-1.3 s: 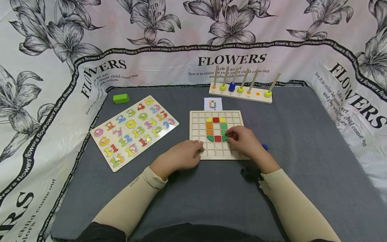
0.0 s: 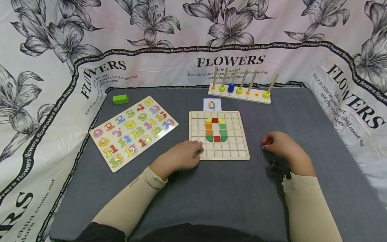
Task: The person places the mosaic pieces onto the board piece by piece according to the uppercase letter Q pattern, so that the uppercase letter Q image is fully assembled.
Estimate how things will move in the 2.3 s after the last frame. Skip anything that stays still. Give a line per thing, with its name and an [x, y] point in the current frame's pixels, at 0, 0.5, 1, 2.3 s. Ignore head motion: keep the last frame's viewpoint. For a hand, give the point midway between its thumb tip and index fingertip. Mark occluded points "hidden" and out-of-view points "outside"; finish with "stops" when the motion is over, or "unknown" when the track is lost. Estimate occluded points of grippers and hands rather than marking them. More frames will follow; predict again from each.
small blue mosaic piece: [262, 145] [243, 140] hidden [224, 146]
right hand: [265, 146] [246, 141] [227, 148] [228, 148]

